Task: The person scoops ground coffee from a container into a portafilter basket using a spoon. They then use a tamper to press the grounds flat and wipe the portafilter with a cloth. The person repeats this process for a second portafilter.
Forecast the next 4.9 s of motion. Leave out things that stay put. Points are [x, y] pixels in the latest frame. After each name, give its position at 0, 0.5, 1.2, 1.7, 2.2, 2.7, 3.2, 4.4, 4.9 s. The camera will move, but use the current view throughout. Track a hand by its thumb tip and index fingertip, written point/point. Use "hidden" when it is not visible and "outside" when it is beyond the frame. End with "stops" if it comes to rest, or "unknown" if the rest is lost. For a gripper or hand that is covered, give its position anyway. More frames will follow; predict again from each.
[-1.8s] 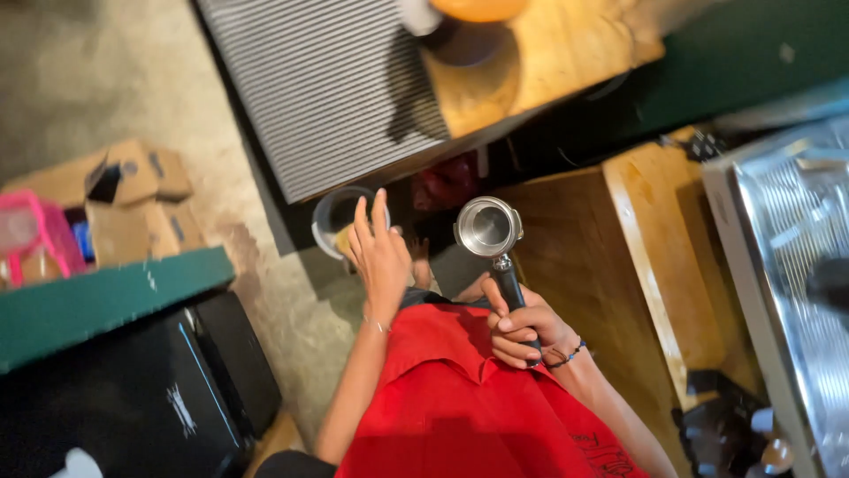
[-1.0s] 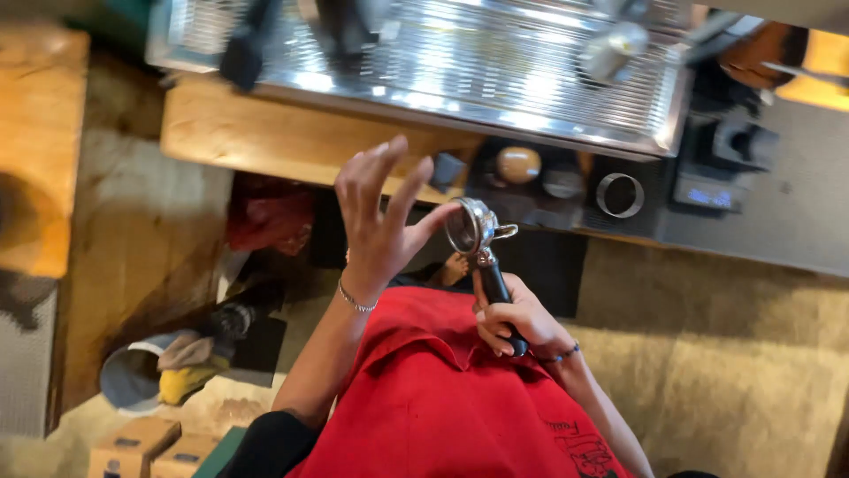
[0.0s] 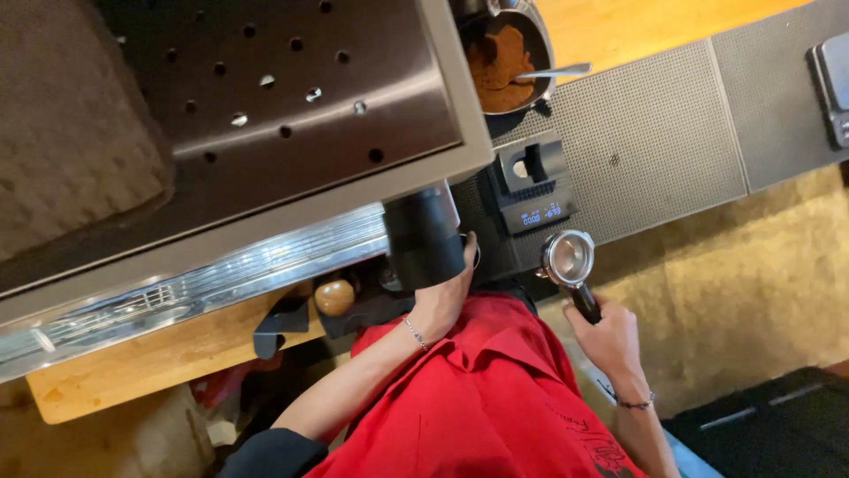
portafilter with black handle: [574, 276] [583, 236] [550, 156] [563, 155] stops
metal dosing ring: [468, 252] [568, 226] [537, 160] stops
metal spoon: [548, 73] [548, 73] [548, 73] [548, 73] [532, 61] [552, 42] [550, 16] [596, 72] [585, 144]
left hand: [464, 252]/[475, 230] [581, 246]/[577, 193] [567, 245]/[579, 221] [597, 240]/[595, 217] [493, 95]/[497, 95] [498, 74]/[460, 75] [500, 75]/[462, 72] [505, 236]/[495, 219] [505, 252]/[510, 242]
right hand: [564, 302]/[578, 302] [605, 255]/[634, 247] [577, 165]/[596, 156] [619, 60]/[610, 67] [555, 59]/[552, 56] [573, 47]/[570, 40] [580, 13]/[572, 8] [624, 42]/[619, 44] [610, 143]/[602, 137]

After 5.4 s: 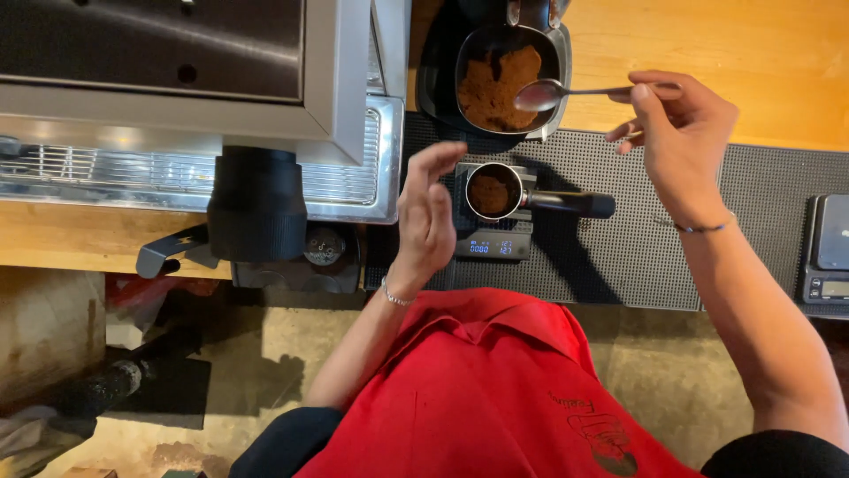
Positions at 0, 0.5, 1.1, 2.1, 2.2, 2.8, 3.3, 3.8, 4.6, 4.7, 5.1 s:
metal spoon: [590, 92] [563, 50] [579, 78] [574, 167] [574, 166] [571, 171] [573, 175] [575, 175] [583, 96] [562, 94] [528, 110]
left hand: [437, 183]/[452, 149] [473, 86]/[452, 74] [461, 117]/[453, 80] [443, 160]/[447, 123] [443, 160]/[447, 124] [437, 160]/[446, 125] [433, 160]/[444, 126] [431, 161]/[441, 128] [429, 166]/[440, 132] [428, 169]/[439, 134] [401, 211]/[422, 177]
right hand: [633, 87]/[626, 84] [592, 59]/[583, 59] [611, 74]/[600, 75] [614, 156]/[608, 155] [615, 156]/[608, 155] [613, 161]/[606, 158] [615, 164]/[606, 161] [622, 168]/[613, 164] [618, 80]/[613, 77] [592, 89]/[597, 74] [536, 218]/[552, 194]

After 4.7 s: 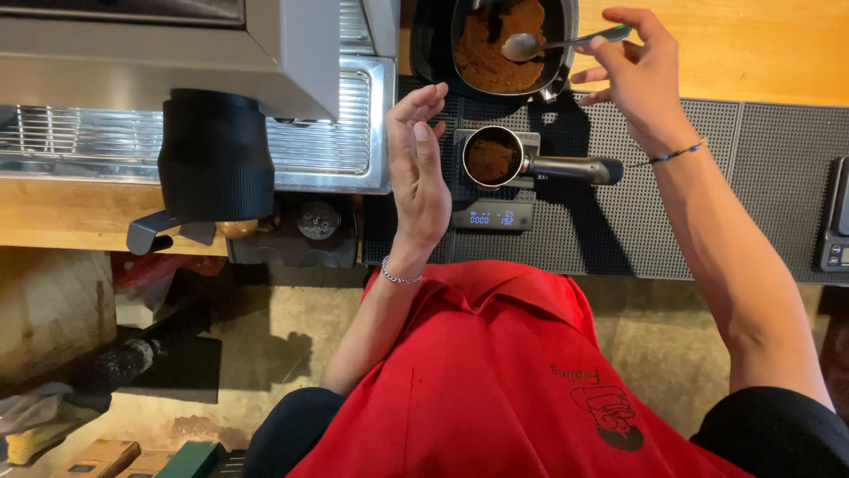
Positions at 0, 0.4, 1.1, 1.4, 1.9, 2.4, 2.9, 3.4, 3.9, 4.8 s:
portafilter with black handle: [528, 163] [520, 162] [366, 276] [308, 304] [309, 293] [332, 290] [331, 285] [323, 288] [329, 287] [315, 292]
metal dosing ring: [492, 155] [492, 155] [377, 238] [323, 272] [330, 261] [309, 273] [332, 285] [376, 211] stops
metal spoon: [565, 42] [536, 47] stops
round black coffee distributor: [317, 220] [317, 220] [317, 220] [317, 220] [317, 220] [317, 220] [317, 220] [314, 218] [299, 279] [300, 275]
left hand: [420, 130]/[431, 93] [392, 177]/[414, 141] [314, 310]/[320, 313] [276, 335]/[284, 330] [303, 362]/[319, 329] [358, 326]/[364, 327] [354, 325]/[357, 329] [350, 324]/[347, 336] [355, 329]/[358, 335] [348, 325]/[344, 339]
right hand: [600, 41]/[606, 24] [539, 185]/[557, 160] [382, 284]/[393, 294] [322, 309]/[324, 327] [324, 296]/[322, 314] [292, 293]/[310, 249] [298, 307]/[332, 256] [306, 239]/[315, 193] [321, 298]/[282, 272] [278, 220]/[345, 246]

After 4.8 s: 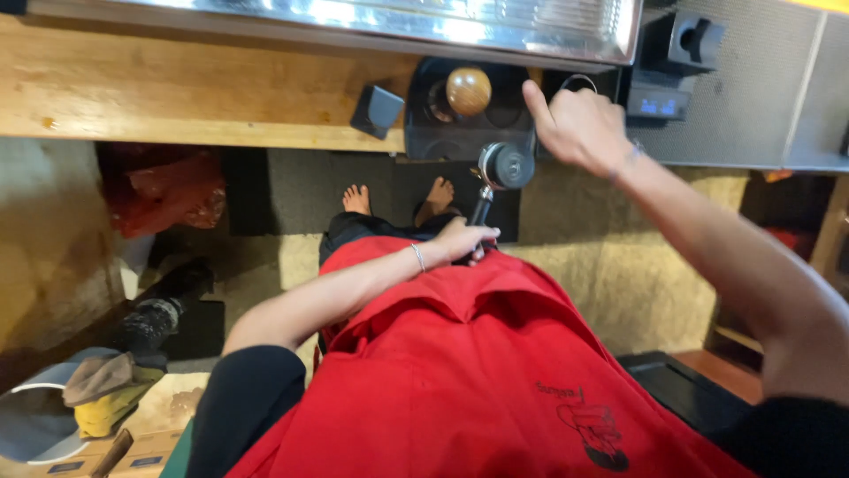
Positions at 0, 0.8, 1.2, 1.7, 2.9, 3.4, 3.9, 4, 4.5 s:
portafilter with black handle: [487, 194] [494, 192] [495, 195] [496, 203] [501, 192] [494, 199] [503, 119] [538, 11] outside
round black coffee distributor: [511, 166] [517, 111] [524, 106] stops
tamper with wooden knob: [467, 92] [467, 92] [506, 137] [500, 152] [479, 86] stops
left hand: [501, 232]/[495, 246] [502, 231]/[494, 247] [500, 237]/[495, 246] [501, 246]/[494, 254] [509, 241]/[497, 230] [524, 213]/[493, 148] [575, 270]/[569, 267] [542, 286]/[541, 269] [402, 240]/[360, 240]
right hand: [519, 98]/[557, 134] [494, 137]/[509, 74] [512, 150]/[524, 149] [509, 181]/[511, 185] [512, 148]/[528, 118] [475, 257]/[478, 259] [461, 185]/[466, 180] [461, 76]/[474, 63] outside

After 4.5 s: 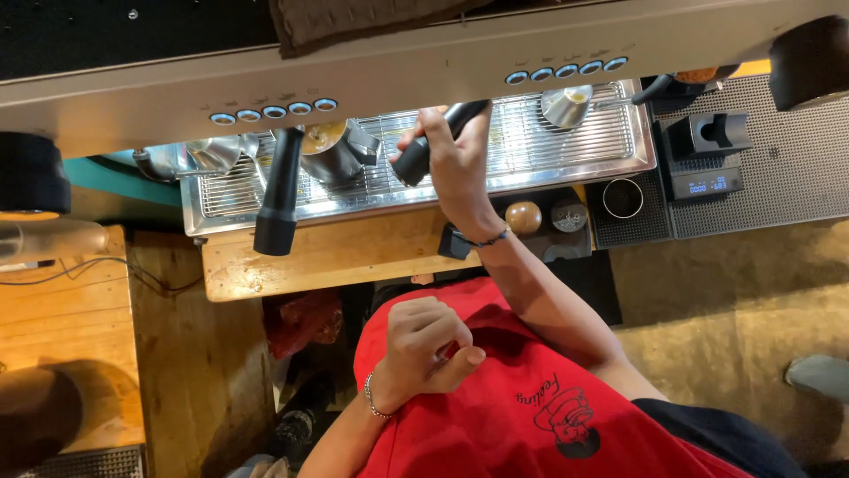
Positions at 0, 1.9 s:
portafilter with black handle: [451, 125] [489, 153]
steel pitcher: [332, 150] [502, 118]
left hand: [482, 348]/[458, 350] [617, 343]/[650, 300]
right hand: [425, 108]/[449, 111] [546, 126]/[542, 130]

